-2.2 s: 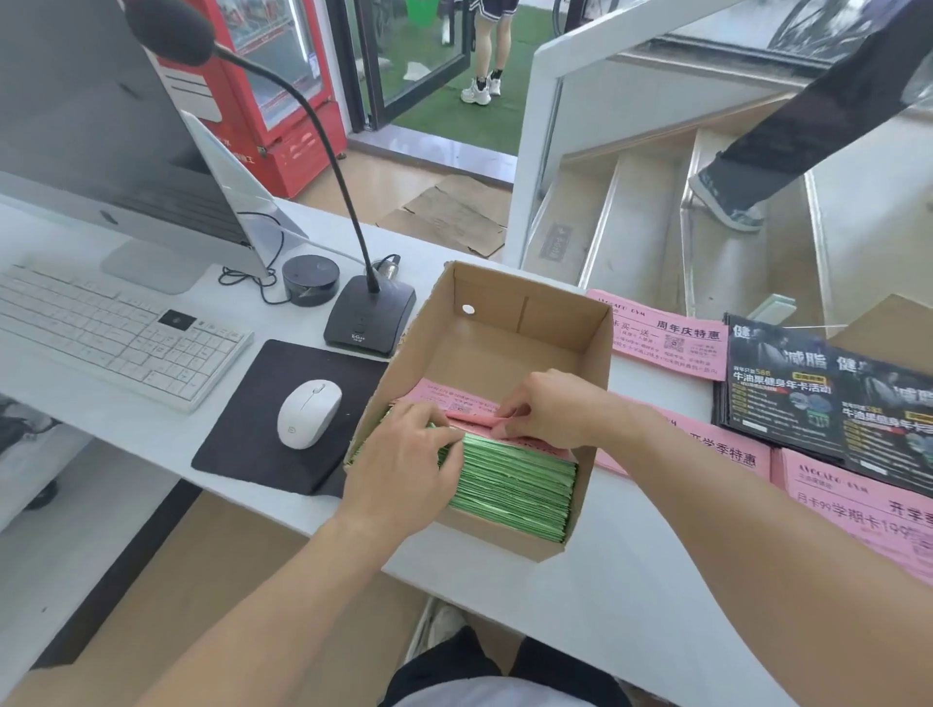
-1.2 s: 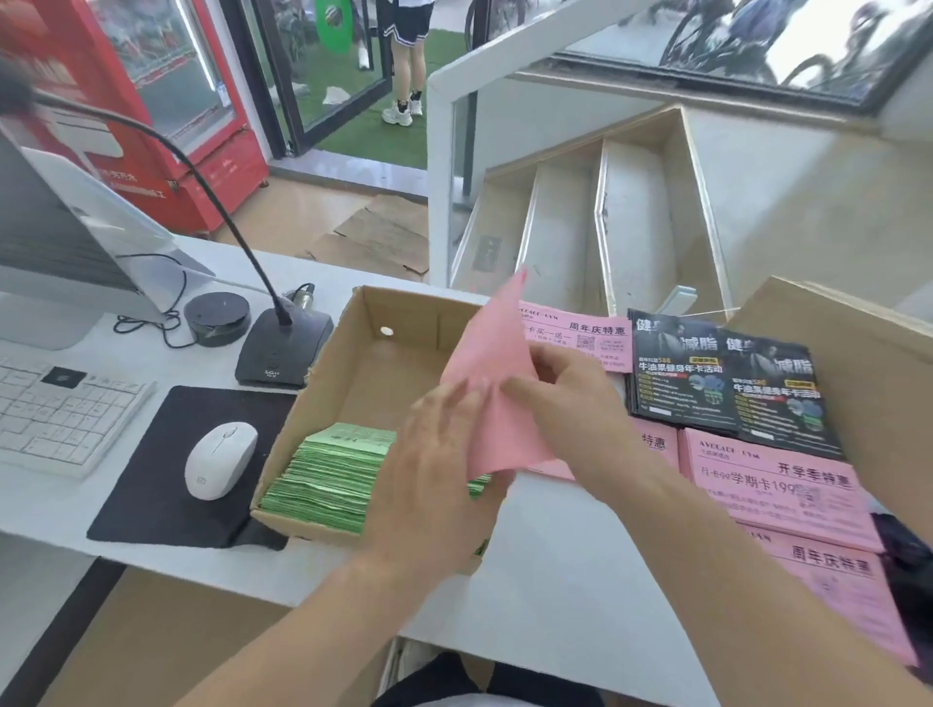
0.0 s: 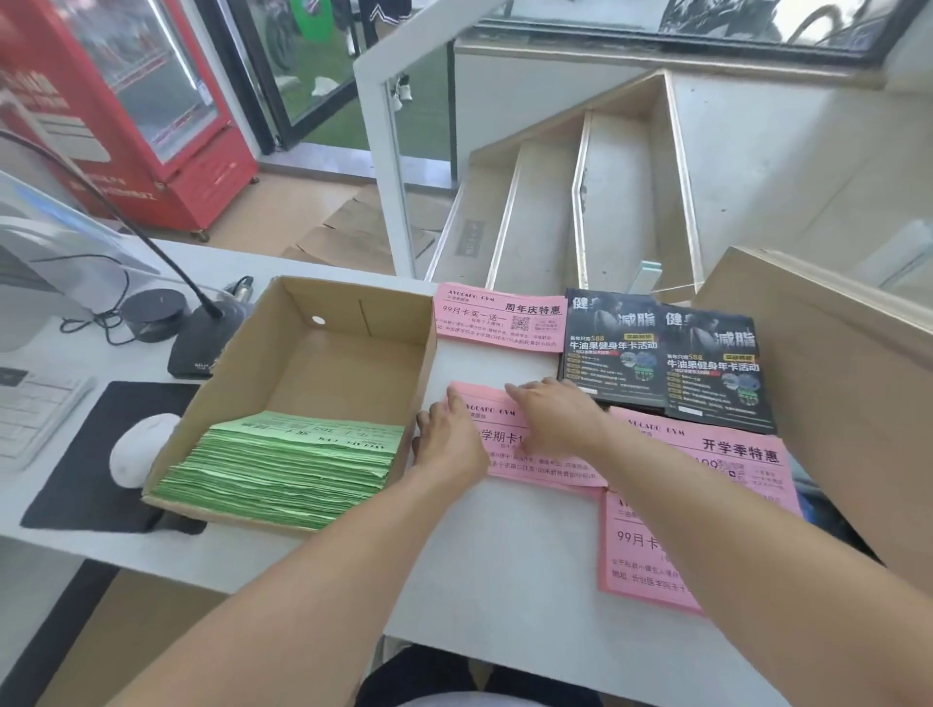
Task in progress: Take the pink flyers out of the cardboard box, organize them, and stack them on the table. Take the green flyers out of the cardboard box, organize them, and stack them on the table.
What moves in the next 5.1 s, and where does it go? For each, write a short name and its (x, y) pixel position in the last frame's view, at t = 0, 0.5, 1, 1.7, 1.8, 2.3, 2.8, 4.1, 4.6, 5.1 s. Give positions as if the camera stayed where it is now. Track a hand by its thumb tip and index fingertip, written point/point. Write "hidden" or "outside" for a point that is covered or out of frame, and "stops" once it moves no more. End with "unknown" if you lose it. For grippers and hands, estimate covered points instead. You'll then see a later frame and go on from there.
bunch of pink flyers: (522, 440) (520, 438) (509, 404) (502, 456) (505, 453) (517, 277) (499, 300) (479, 301) (497, 312) (497, 312)
left hand: (473, 446)/(445, 384) (469, 440)/(430, 377) (485, 416)/(493, 405) (467, 474)/(440, 433) (470, 467)/(446, 432) (474, 254)/(442, 237) (449, 265)/(461, 256) (437, 257)/(434, 219) (261, 407)/(270, 382) (267, 455)/(260, 407)
right hand: (517, 451)/(514, 395) (515, 459)/(517, 400) (527, 422)/(523, 396) (557, 452)/(534, 433) (559, 445)/(540, 431) (577, 282)/(576, 267) (538, 297)/(557, 285) (489, 321)/(505, 259) (292, 428)/(306, 408) (301, 458)/(304, 434)

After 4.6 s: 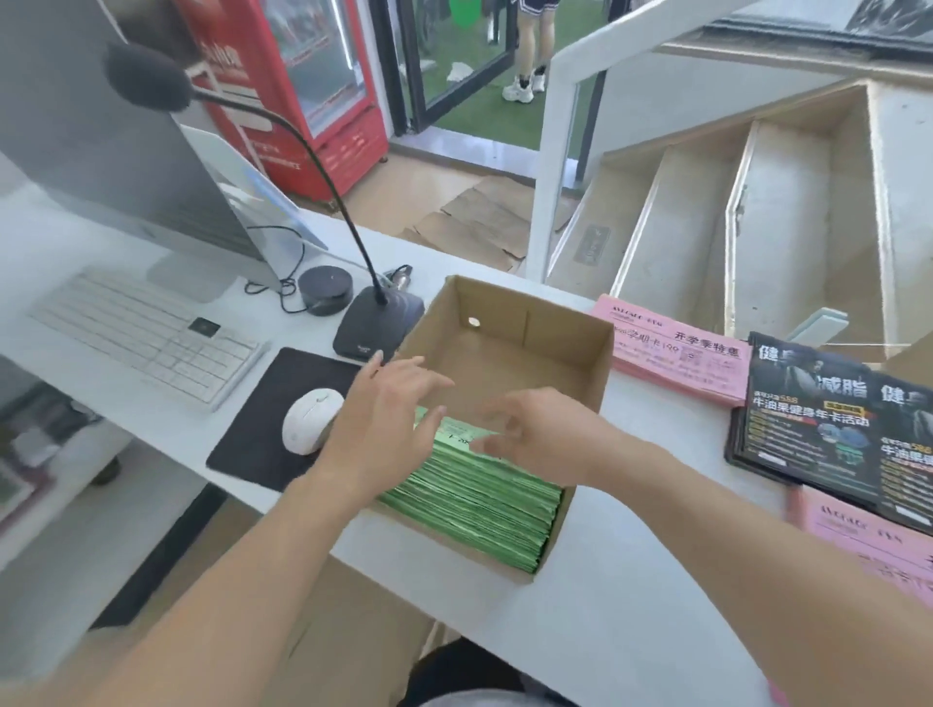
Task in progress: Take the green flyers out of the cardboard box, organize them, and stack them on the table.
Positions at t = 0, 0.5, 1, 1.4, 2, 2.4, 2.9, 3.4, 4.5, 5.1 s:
bunch of green flyers: (464, 436) (464, 436) (477, 442) (485, 445) (569, 332) (754, 451) (703, 504) (695, 481) (685, 496) (668, 499)
left hand: (439, 412)/(450, 388) (438, 461)/(437, 411) (441, 462)/(438, 422) (442, 461)/(436, 415) (572, 476)/(566, 388) (714, 459)/(739, 442) (651, 507)/(634, 481) (632, 471)/(622, 456) (653, 524)/(629, 431) (709, 538)/(716, 464)
right hand: (471, 442)/(476, 419) (468, 471)/(464, 443) (473, 463)/(469, 438) (493, 467)/(473, 439) (584, 382)/(557, 373) (794, 489)/(848, 380) (762, 540)/(769, 512) (760, 522)/(776, 496) (712, 542)/(731, 481) (686, 475)/(693, 448)

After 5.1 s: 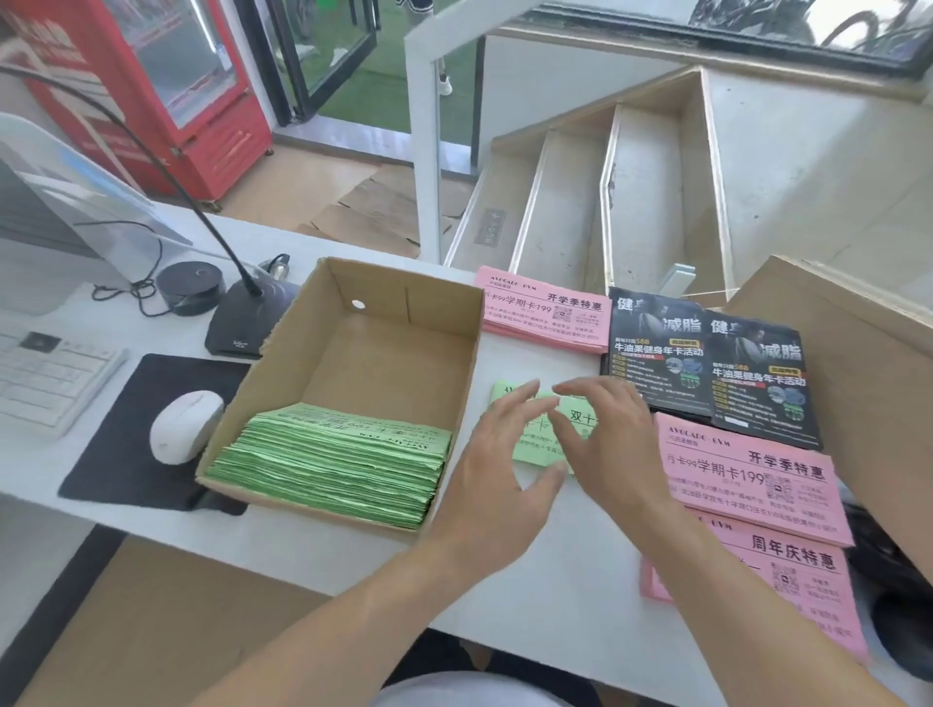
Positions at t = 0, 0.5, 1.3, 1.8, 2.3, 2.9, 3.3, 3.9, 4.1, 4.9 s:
bunch of green flyers: hidden (353, 430) (375, 339) (581, 420) (561, 503) (583, 457) (574, 428) (571, 432) (544, 437) (544, 437)
left hand: (562, 463)/(561, 396) (311, 424)/(313, 394) (433, 463)/(397, 360) (526, 434)/(548, 408) (505, 519)/(511, 492) (516, 456)/(497, 401) (515, 418)/(492, 363) (556, 422)/(519, 372) (524, 417)/(528, 364) (301, 434)/(304, 402)
right hand: (553, 416)/(556, 391) (341, 450)/(355, 427) (409, 371)/(371, 351) (605, 438)/(606, 404) (600, 534)/(611, 515) (633, 458)/(641, 439) (611, 426)/(649, 375) (578, 435)/(586, 404) (528, 398)/(515, 391) (358, 456)/(360, 442)

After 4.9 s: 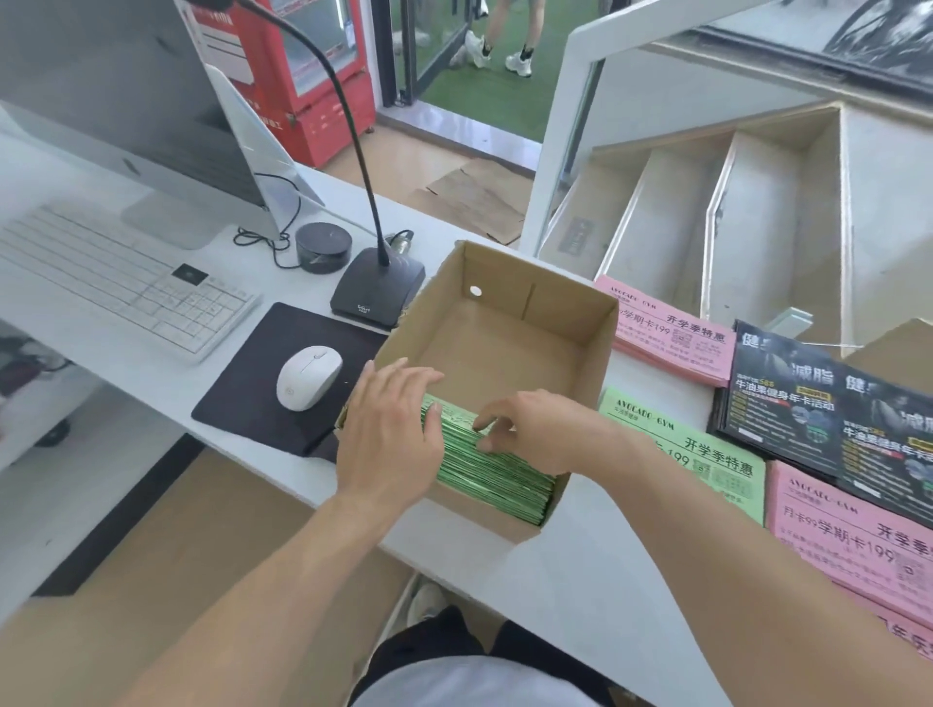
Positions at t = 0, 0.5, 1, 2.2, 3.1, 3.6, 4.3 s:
bunch of green flyers: (466, 423) (469, 405) (621, 363) (681, 459) (668, 455) (697, 462) (697, 462)
left hand: (432, 408)/(438, 377) (437, 405)/(434, 364) (590, 457)/(616, 380) (621, 441)/(594, 383) (605, 455)/(610, 373) (629, 438)/(655, 380) (413, 392)/(430, 354)
right hand: (479, 440)/(476, 427) (504, 414)/(493, 399) (644, 370)/(616, 360) (725, 503)/(788, 446) (654, 504)/(661, 395) (706, 392)/(717, 348) (458, 436)/(456, 426)

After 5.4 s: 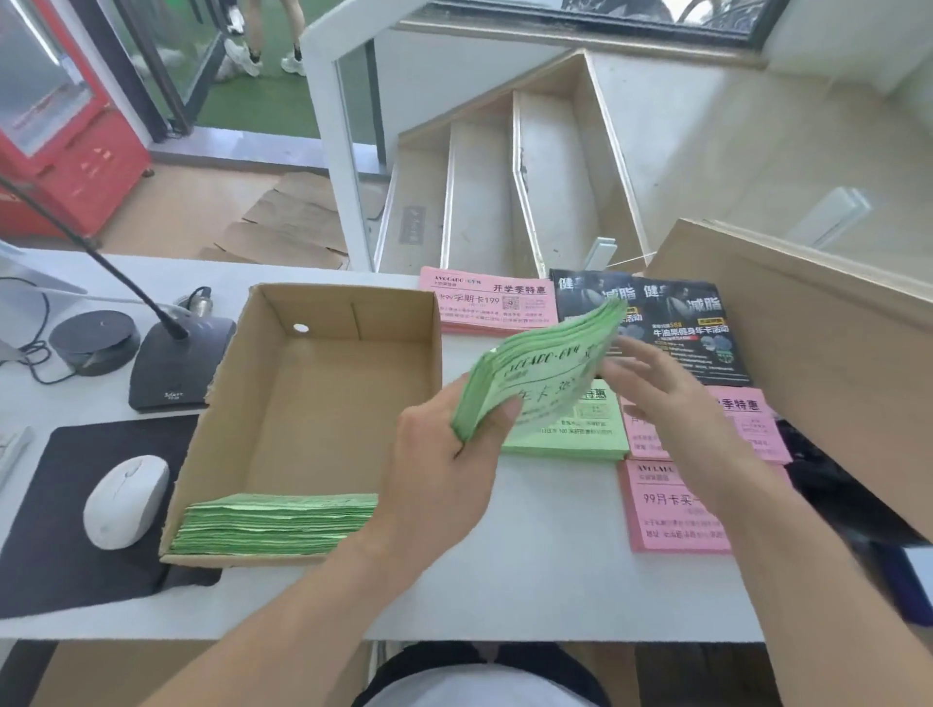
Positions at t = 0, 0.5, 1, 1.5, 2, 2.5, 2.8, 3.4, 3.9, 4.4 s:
bunch of green flyers: (539, 370) (561, 506) (534, 505) (528, 505) stops
bunch of green flyers: hidden hidden hidden hidden hidden (345, 499) (340, 470) (343, 505) (329, 464) (385, 346)
left hand: (509, 395)/(527, 369) (503, 517)/(478, 432) (482, 539)/(477, 434) (478, 536)/(495, 433) (365, 451)/(348, 386) (267, 456)/(277, 431) (266, 470)/(273, 445) (271, 461)/(275, 453) (276, 463)/(273, 446) (393, 429)/(381, 384)
right hand: (605, 351)/(598, 341) (614, 490)/(609, 481) (593, 505)/(612, 451) (611, 538)/(572, 494) (513, 416)/(504, 401) (320, 514)/(332, 494) (343, 457)/(349, 447) (336, 518)/(338, 495) (356, 479)/(356, 471) (440, 326)/(396, 337)

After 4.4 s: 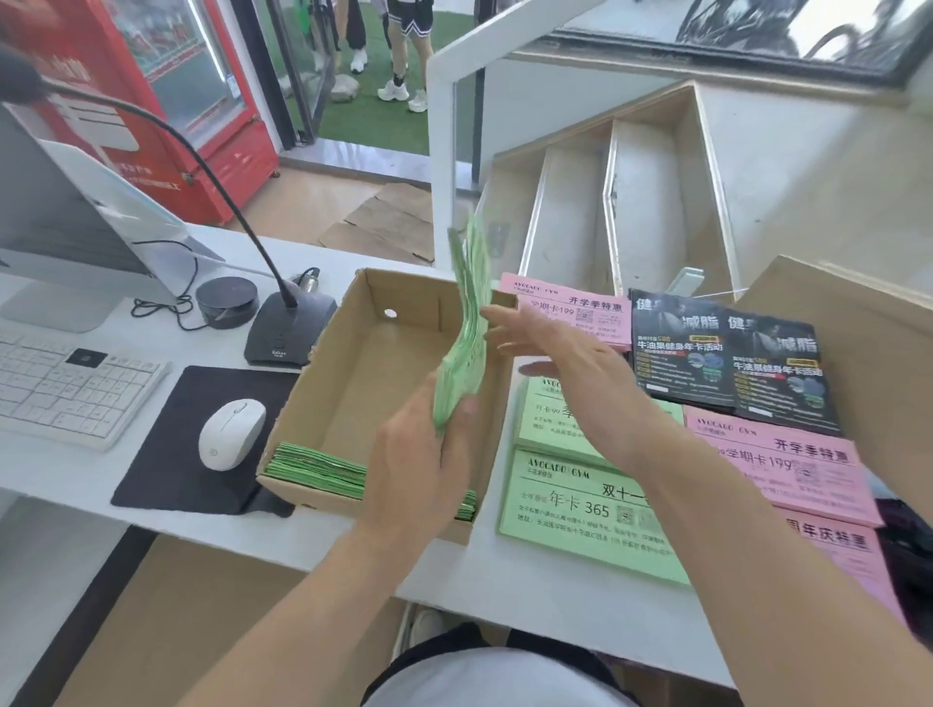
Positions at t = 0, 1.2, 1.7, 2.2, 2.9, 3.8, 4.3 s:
bunch of green flyers: (466, 328) (613, 505) (603, 506) (600, 503) (582, 488) stops
bunch of green flyers: hidden (381, 473) (381, 473) (381, 473) (381, 473) (398, 460) (438, 347)
left hand: (467, 396)/(460, 358) (548, 497)/(520, 426) (513, 536)/(531, 435) (509, 516)/(538, 426) (345, 427)/(345, 416) (361, 415)/(349, 389) (492, 456)/(435, 354)
right hand: (523, 309)/(481, 315) (659, 536)/(661, 504) (650, 570)/(670, 461) (627, 565)/(649, 489) (394, 482)/(395, 449) (436, 466)/(418, 458) (471, 379)/(450, 364)

